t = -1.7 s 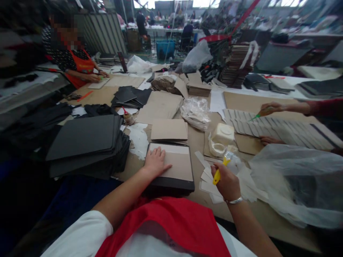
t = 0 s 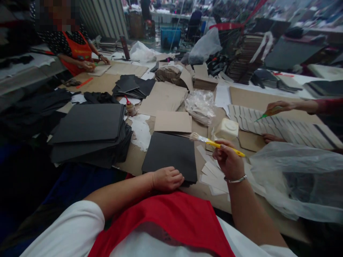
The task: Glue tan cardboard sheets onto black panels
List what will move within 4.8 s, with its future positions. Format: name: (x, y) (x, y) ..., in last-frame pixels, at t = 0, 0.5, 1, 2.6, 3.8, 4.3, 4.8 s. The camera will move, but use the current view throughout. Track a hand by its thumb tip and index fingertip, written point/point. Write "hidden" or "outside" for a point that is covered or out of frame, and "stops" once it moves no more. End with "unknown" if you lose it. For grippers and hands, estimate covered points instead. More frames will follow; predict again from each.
yellow-handled glue brush: (216, 145) (161, 150) (182, 135) (195, 109) (195, 123) (204, 128) (207, 161)
tan cardboard sheet: (173, 121) (173, 121) (173, 121) (173, 121) (178, 120) (169, 113) (173, 156)
left hand: (180, 185)/(184, 181) (184, 182)/(185, 173) (185, 181)/(186, 173) (184, 132)/(181, 129) (166, 111)/(167, 109) (160, 126)/(156, 120) (150, 153)/(149, 158)
right hand: (221, 145)/(217, 144) (160, 147)/(161, 148) (183, 131)/(184, 134) (193, 105)/(192, 106) (190, 126)/(192, 125) (193, 127)/(198, 127) (197, 167)/(199, 166)

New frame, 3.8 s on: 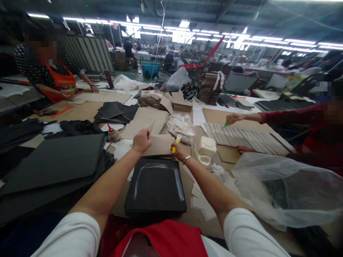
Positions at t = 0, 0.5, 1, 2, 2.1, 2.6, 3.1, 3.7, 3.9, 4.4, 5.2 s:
yellow-handled glue brush: (176, 145) (183, 152) (191, 184) (187, 180) (187, 181) (188, 181) (188, 179) (186, 180) (193, 166) (162, 160) (194, 175)
tan cardboard sheet: (160, 144) (149, 140) (157, 184) (156, 180) (156, 180) (155, 180) (157, 178) (153, 183) (156, 180) stops
left hand: (147, 138)/(148, 135) (140, 155)/(136, 149) (132, 185)/(131, 191) (133, 180)/(130, 187) (133, 180)/(130, 188) (135, 182)/(131, 189) (134, 181)/(130, 187) (131, 182)/(130, 181) (137, 185)/(143, 180) (144, 191)/(145, 182) (146, 194)/(145, 187)
right hand: (172, 148)/(173, 147) (173, 152)/(177, 151) (182, 192)/(184, 191) (179, 185)/(181, 184) (178, 185)/(181, 184) (180, 186)/(181, 185) (177, 186)/(179, 183) (178, 185)/(181, 182) (185, 168)/(188, 165) (160, 157)/(161, 160) (191, 179)/(189, 177)

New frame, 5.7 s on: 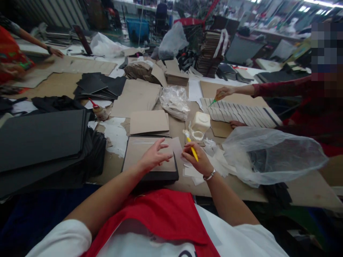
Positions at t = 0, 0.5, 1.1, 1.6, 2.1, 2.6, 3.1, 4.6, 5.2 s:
yellow-handled glue brush: (191, 146) (177, 142) (174, 132) (174, 132) (161, 141) (164, 134) (174, 137) (114, 180) (88, 193)
white paper strip: (173, 148) (152, 151) (150, 141) (149, 142) (151, 140) (151, 140) (151, 140) hidden hidden
black panel: (40, 138) (40, 138) (40, 138) (40, 138) (40, 138) (38, 138) hidden (145, 162) (145, 162)
left hand: (171, 155)/(167, 143) (135, 145)/(133, 145) (133, 138)/(130, 143) (134, 139)/(129, 143) (151, 157)/(149, 145) (62, 158)/(57, 145) unknown
right hand: (183, 154)/(185, 148) (167, 150)/(171, 145) (165, 138)/(168, 134) (165, 138)/(167, 134) (161, 148)/(159, 145) (175, 129)/(164, 132) (187, 132)/(179, 138) (113, 177)/(109, 178) (86, 192)/(84, 192)

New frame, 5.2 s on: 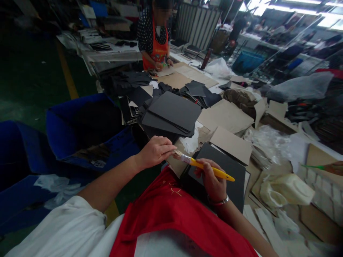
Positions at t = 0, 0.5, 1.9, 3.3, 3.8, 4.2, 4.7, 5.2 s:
yellow-handled glue brush: (203, 166) (200, 163) (190, 155) (331, 233) (299, 209) (302, 219) (327, 237) (313, 194)
black panel: (217, 173) (217, 173) (217, 173) (217, 173) (217, 173) (217, 173) (217, 173) (224, 178)
left hand: (173, 153)/(176, 150) (165, 145)/(168, 145) (169, 149)/(171, 152) unknown
right hand: (205, 164)/(198, 162) (204, 161)/(196, 160) (199, 149)/(191, 153) (342, 231)/(321, 229) (294, 204)/(288, 204) (298, 218)/(295, 215) (325, 233)/(323, 235) (340, 199)/(315, 195)

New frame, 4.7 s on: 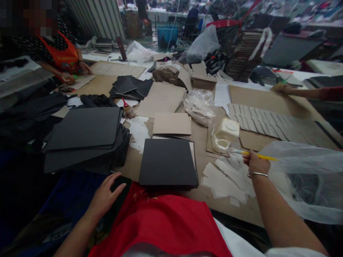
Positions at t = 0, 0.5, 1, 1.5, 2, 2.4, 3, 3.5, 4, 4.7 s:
yellow-handled glue brush: (250, 154) (224, 135) (164, 116) (179, 107) (200, 121) (170, 107) (222, 110) (203, 122) (216, 141) (207, 164)
black panel: (168, 161) (170, 162) (169, 177) stops
tan cardboard sheet: (172, 124) (172, 124) (172, 124) (172, 124) (172, 124) (172, 124) (173, 123) (156, 84) (174, 125) (171, 156)
left hand: (124, 182)/(122, 173) (146, 154)/(147, 150) (184, 134)/(179, 134) (183, 131)/(178, 132) (179, 135)/(178, 129) (178, 132)/(178, 129) (177, 133)/(176, 130) (152, 102)/(148, 103) (150, 132)/(152, 134) (150, 153)/(147, 158)
right hand: (249, 152)/(247, 155) (236, 129)/(226, 135) (160, 116)/(161, 118) (177, 106)/(177, 109) (198, 119)/(197, 123) (170, 105)/(169, 108) (221, 106)/(218, 108) (197, 118)/(200, 119) (204, 139)/(210, 138) (196, 165)/(199, 165)

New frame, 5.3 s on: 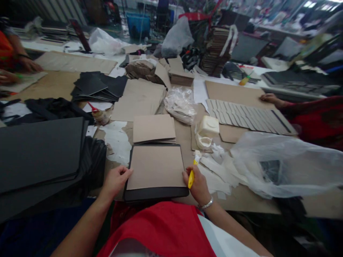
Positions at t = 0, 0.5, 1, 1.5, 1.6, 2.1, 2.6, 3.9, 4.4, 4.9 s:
yellow-handled glue brush: (193, 170) (194, 170) (192, 169) (191, 168) (191, 168) (192, 153) (164, 144) (215, 173) (196, 175) (153, 145)
white paper strip: hidden hidden hidden hidden hidden hidden hidden (208, 178) (173, 177) (165, 177)
left hand: (134, 169)/(130, 176) (135, 170)/(130, 176) (134, 169)/(130, 175) (132, 170)/(128, 175) (132, 170)/(129, 175) (141, 173)/(147, 168) (147, 174)/(148, 169) (137, 197)/(135, 181) (164, 174)/(160, 173) (149, 173)/(153, 171)
right hand: (186, 174)/(188, 171) (185, 172)/(187, 170) (185, 172)/(187, 169) (182, 172)/(185, 168) (182, 172)/(185, 168) (187, 153)/(185, 149) (159, 142)/(161, 146) (209, 172)/(209, 168) (186, 184)/(189, 176) (147, 148)/(149, 149)

